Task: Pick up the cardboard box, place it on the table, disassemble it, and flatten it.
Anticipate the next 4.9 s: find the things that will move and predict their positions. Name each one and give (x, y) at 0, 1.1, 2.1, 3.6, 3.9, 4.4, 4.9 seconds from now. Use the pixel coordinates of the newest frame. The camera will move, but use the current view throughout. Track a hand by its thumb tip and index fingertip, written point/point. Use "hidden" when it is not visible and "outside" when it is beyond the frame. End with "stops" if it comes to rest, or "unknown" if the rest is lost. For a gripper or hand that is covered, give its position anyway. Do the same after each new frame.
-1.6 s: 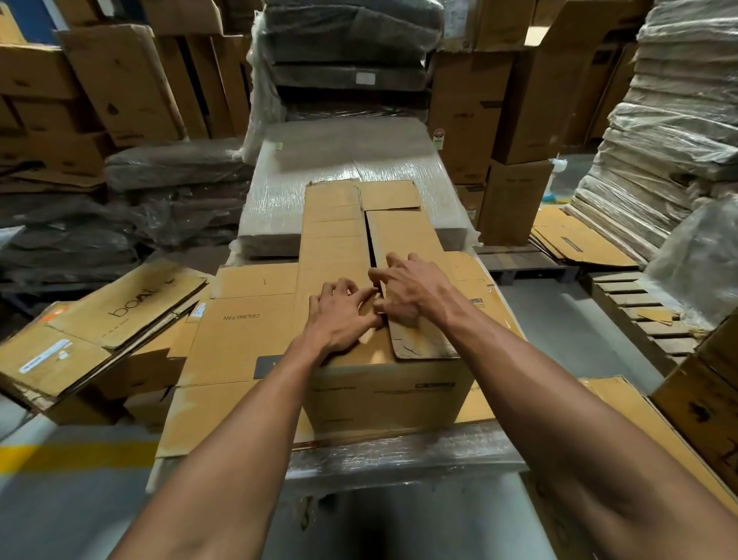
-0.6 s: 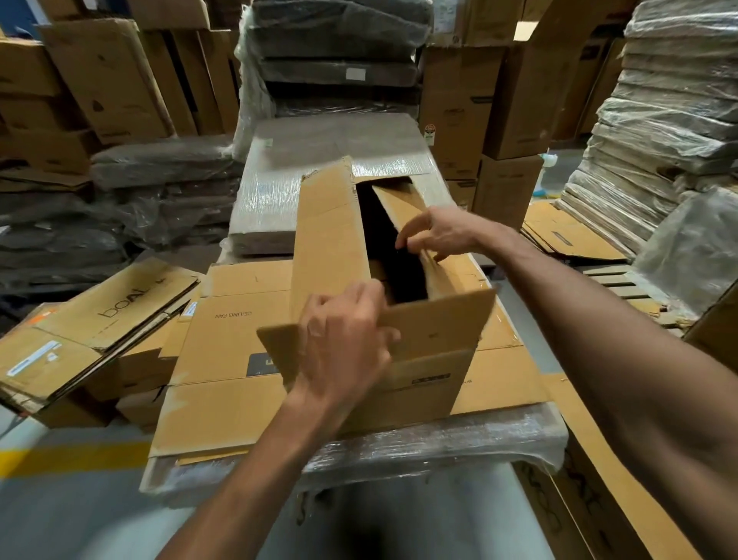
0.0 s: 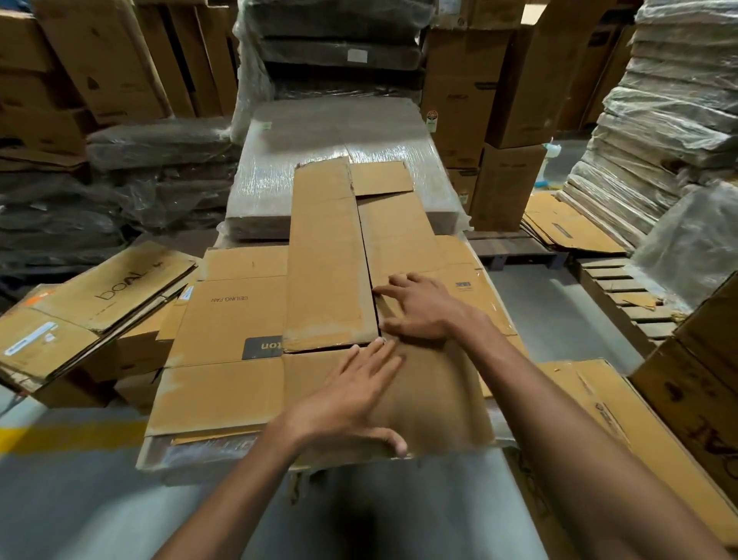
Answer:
Crompton ceiling fan cardboard box: (371, 312) (374, 289) (359, 298) (395, 293) (389, 293) (388, 294) (397, 303)
left hand: (411, 443)/(405, 345) (332, 286)/(322, 268) (289, 338)/(270, 321) (360, 345)/(348, 328) (361, 322)/(333, 286) (268, 277)/(230, 244) (246, 297)/(227, 264)
right hand: (379, 322)/(372, 285) (381, 359)/(386, 304) (275, 312)/(281, 313) (373, 338)/(382, 333) (370, 342)/(380, 334) (370, 345)/(383, 337) (366, 305)/(377, 335)

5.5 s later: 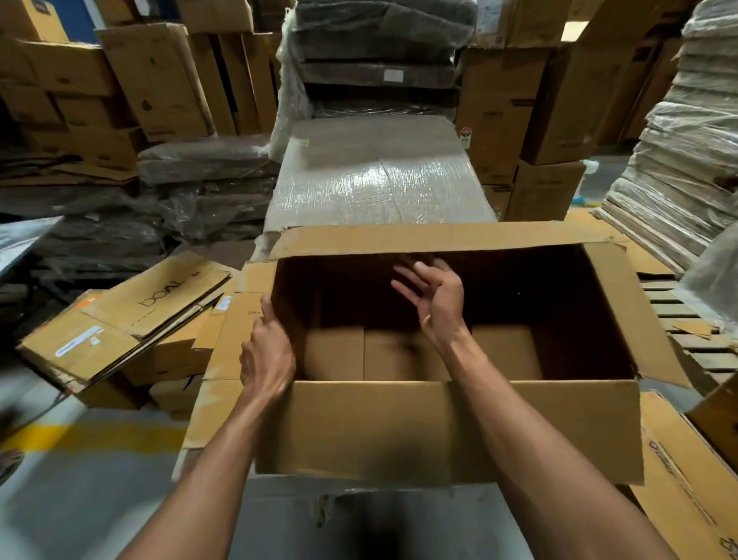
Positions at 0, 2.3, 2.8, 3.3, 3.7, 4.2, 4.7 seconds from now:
Crompton ceiling fan cardboard box: (450, 346) hidden (422, 305) (405, 313) (412, 326) (418, 340) (416, 345)

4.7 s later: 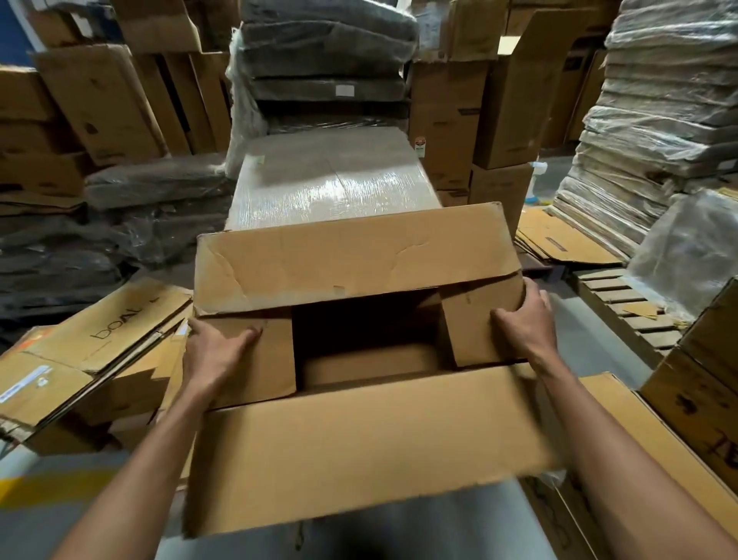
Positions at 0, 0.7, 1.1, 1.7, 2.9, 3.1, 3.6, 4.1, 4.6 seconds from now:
Crompton ceiling fan cardboard box: (369, 352) (370, 352) (372, 344) (365, 346) (368, 316) (376, 315) (373, 317) (375, 305) (379, 304)
left hand: (257, 321)/(205, 324) (305, 358)/(213, 324) (306, 370)/(221, 330) (306, 369)/(218, 333) (305, 329)/(242, 284) (307, 329)/(243, 284) (309, 331)/(243, 287) (297, 287)/(234, 271) (246, 250)/(267, 263)
right hand: (496, 307)/(518, 279) (363, 326)/(361, 303) (355, 248)/(372, 196) (371, 233)/(357, 219) (433, 288)/(445, 295) (471, 267)/(497, 256) (512, 347)/(537, 287) (501, 315)/(516, 290) (455, 354)/(515, 348)

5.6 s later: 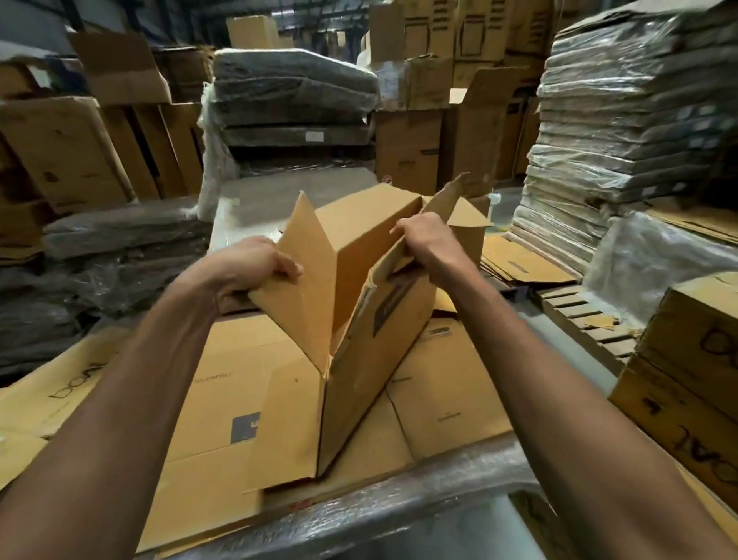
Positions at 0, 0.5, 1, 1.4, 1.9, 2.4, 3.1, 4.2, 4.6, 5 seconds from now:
Crompton ceiling fan cardboard box: (363, 318) (354, 352) (346, 312) (343, 291) (364, 348) (364, 362) (359, 369) (347, 364) (323, 380) (319, 380)
left hand: (305, 270)/(297, 269) (299, 294)/(307, 299) (314, 351)/(293, 339) (290, 286)/(275, 280) (271, 327)/(266, 328) (299, 382)/(301, 380) (263, 412)/(259, 402) (299, 427)/(296, 429) (235, 472)/(234, 473) (241, 479)/(244, 482)
right hand: (398, 227)/(392, 239) (326, 251)/(322, 260) (346, 166)/(346, 191) (417, 201)/(405, 206) (446, 381)/(438, 390) (434, 362)/(452, 380) (428, 385)/(430, 405) (377, 408)/(378, 411) (382, 434)/(378, 436) (373, 448)/(379, 443)

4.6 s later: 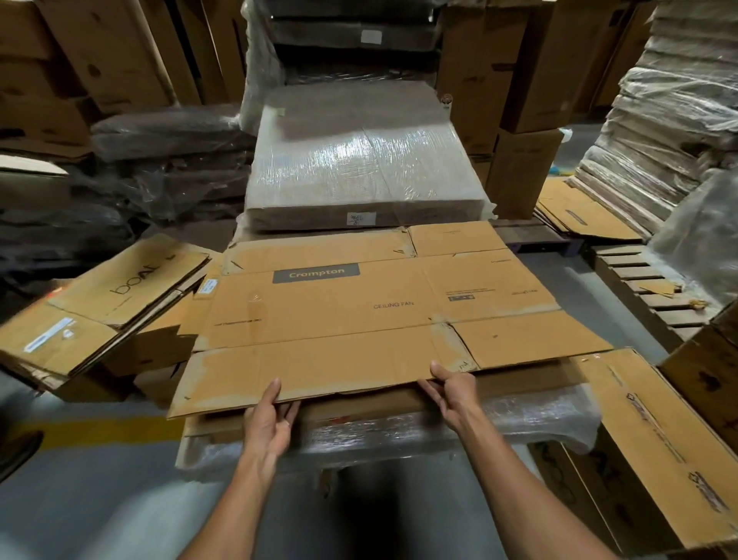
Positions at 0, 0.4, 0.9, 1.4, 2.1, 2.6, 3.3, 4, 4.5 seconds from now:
boAt cardboard box with barcode labels: (722, 333) (722, 333) (722, 333) (722, 333) outside outside outside outside (558, 294)
left hand: (286, 383)/(284, 384) (289, 389)/(292, 392) (364, 390)/(373, 408) (653, 400)/(655, 414) outside outside outside outside/(687, 331) (500, 311)/(428, 309)
right hand: (430, 369)/(425, 370) (418, 381)/(423, 377) (454, 406)/(447, 396) outside outside outside outside outside (610, 302)/(629, 308)

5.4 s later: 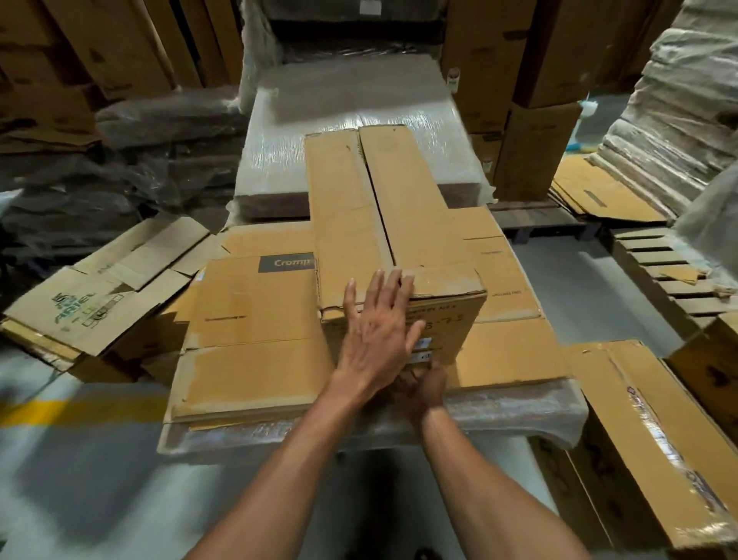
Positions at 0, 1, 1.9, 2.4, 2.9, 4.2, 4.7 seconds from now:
boAt cardboard box with barcode labels: (390, 248) (367, 210) (351, 224) (374, 247) (371, 246) (379, 250) (395, 247)
left hand: (422, 321)/(407, 275) (395, 176)/(375, 131) (378, 297)/(373, 293) (372, 331)/(374, 335) (363, 242)/(366, 222) (405, 253)/(373, 235) (426, 310)/(421, 291)
right hand: (431, 350)/(406, 339) (384, 263)/(393, 267) (329, 223)/(312, 177) (362, 316)/(353, 269) (369, 259)/(369, 239) (419, 195)/(414, 199) (395, 228)/(401, 226)

